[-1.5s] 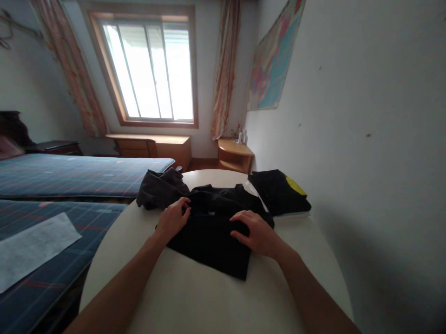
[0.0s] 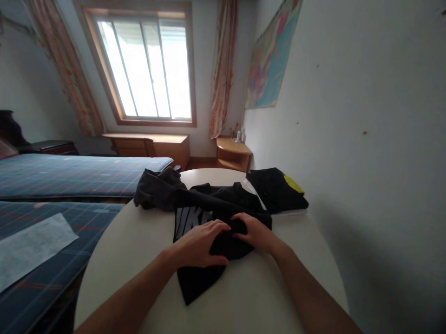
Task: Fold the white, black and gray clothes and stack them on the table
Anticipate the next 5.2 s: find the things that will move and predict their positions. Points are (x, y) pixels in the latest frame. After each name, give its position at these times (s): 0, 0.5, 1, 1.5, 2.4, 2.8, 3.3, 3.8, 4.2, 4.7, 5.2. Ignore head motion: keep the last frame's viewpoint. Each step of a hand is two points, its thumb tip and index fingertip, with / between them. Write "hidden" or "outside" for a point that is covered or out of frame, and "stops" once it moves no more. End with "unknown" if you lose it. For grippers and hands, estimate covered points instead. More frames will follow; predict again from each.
black Nike T-shirt: (217, 225) (220, 220) (216, 218) (215, 213) (218, 212) (212, 209) (212, 208) (212, 207) (225, 217) (228, 216) (220, 247)
left hand: (224, 256)/(228, 230) (206, 214)/(205, 216) (186, 198)/(185, 200) (180, 199)/(179, 197) (217, 231)/(219, 228) (224, 228)/(228, 216) (222, 220)/(224, 222) (226, 234)/(226, 214) (196, 215)/(204, 207) (198, 212)/(195, 208) (214, 238)/(216, 231)
right hand: (235, 235)/(231, 221) (235, 242)/(238, 230) (241, 243)/(233, 232) (249, 209)/(247, 211) (242, 222)/(237, 211) (238, 217)/(235, 202) (230, 223)/(226, 217) (244, 211)/(238, 207) (282, 193)/(278, 189) (295, 194)/(294, 192) (276, 213)/(271, 224)

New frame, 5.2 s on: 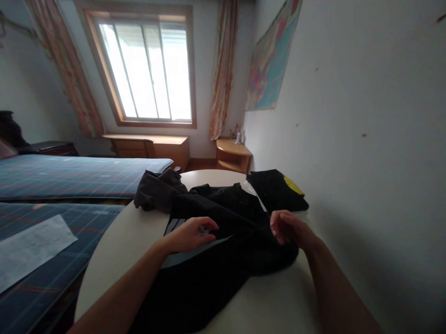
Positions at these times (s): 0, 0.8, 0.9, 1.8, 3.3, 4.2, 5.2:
black Nike T-shirt: (222, 249) (229, 258) (229, 258) (217, 274) stops
left hand: (215, 239)/(218, 233) (215, 254)/(224, 229) (213, 263)/(221, 229) (203, 236)/(195, 229) (214, 236)/(212, 217) (226, 236)/(219, 221) (230, 234)/(233, 221)
right hand: (277, 214)/(273, 226) (249, 252)/(238, 234) (250, 259)/(235, 234) (233, 254)/(226, 235) (246, 223)/(240, 215) (255, 220)/(258, 218) (254, 215)/(254, 201)

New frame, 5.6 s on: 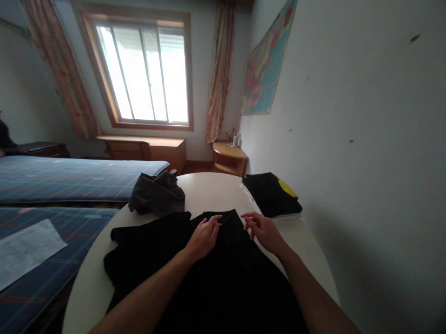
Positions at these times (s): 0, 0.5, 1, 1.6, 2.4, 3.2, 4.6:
left hand: (218, 224)/(224, 217) (223, 230)/(224, 233) (225, 232)/(222, 236) (226, 237)/(227, 233) (215, 225)/(214, 212) (222, 233)/(224, 222) (219, 221)/(223, 208)
right hand: (246, 218)/(240, 218) (235, 234)/(231, 222) (227, 240)/(223, 224) (227, 230)/(228, 217) (230, 217)/(238, 207) (229, 218)/(236, 206) (238, 235)/(231, 226)

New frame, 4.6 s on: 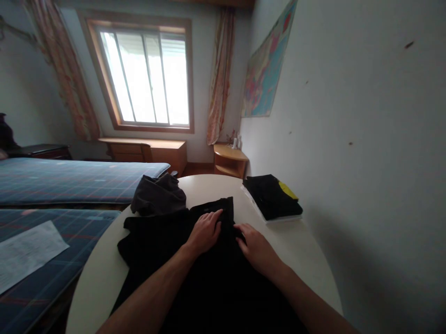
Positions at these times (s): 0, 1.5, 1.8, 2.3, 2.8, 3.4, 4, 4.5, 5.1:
black Nike T-shirt: (213, 274) (211, 273) (208, 270) (209, 274) (219, 267) stops
left hand: (220, 223)/(224, 211) (214, 222)/(216, 212) (211, 218)/(215, 207) (213, 220)/(219, 209) (200, 214)/(201, 207) (186, 218)/(181, 215) (179, 221)/(179, 218) (172, 215)/(168, 208) (167, 199)/(162, 199)
right hand: (239, 238)/(232, 228) (231, 226)/(229, 224) (218, 227)/(220, 215) (216, 234)/(218, 219) (238, 228)/(240, 215) (230, 222)/(241, 214) unknown

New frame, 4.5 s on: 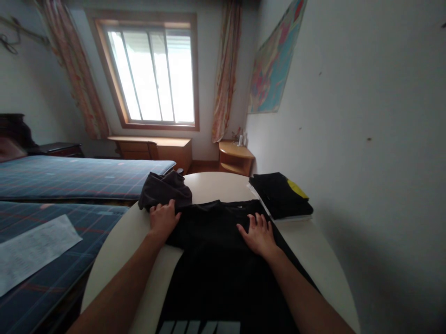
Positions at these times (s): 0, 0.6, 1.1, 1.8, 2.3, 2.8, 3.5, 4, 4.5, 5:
left hand: (178, 212)/(174, 205) (173, 196)/(169, 195) (212, 230)/(215, 210) (211, 237)/(214, 232) (198, 228)/(197, 223) (199, 231)/(197, 220) (190, 230)/(192, 223) (194, 235)/(184, 235) (190, 221)/(192, 217) (190, 218)/(194, 215)
right hand: (239, 225)/(250, 215) (238, 224)/(248, 214) (232, 225)/(236, 215) (223, 233)/(215, 225) (220, 232)/(217, 229) (206, 203)/(210, 198) (203, 210)/(207, 203) (203, 214)/(211, 205) (204, 206)/(212, 198) (197, 226)/(206, 207)

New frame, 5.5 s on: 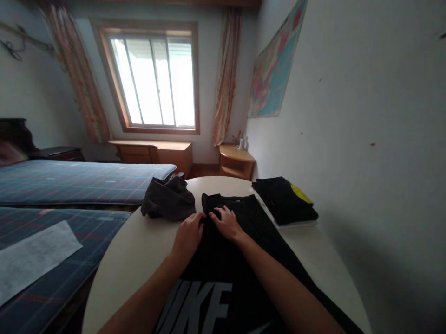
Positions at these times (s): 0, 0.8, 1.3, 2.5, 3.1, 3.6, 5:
black Nike T-shirt: (233, 269) (246, 269) (243, 272) (244, 263) (245, 271) (247, 274) (245, 268)
left hand: (201, 225)/(206, 219) (225, 248)/(232, 235) (221, 247)/(225, 233) (205, 243)/(209, 239) (214, 261)/(222, 262) (229, 255)/(234, 257) (239, 268)/(245, 270)
right hand: (209, 214)/(213, 209) (231, 211)/(230, 206) (225, 230)/(226, 217) (213, 265)/(209, 247) (228, 241)/(224, 230) (233, 235)/(228, 226) (230, 222)/(228, 213)

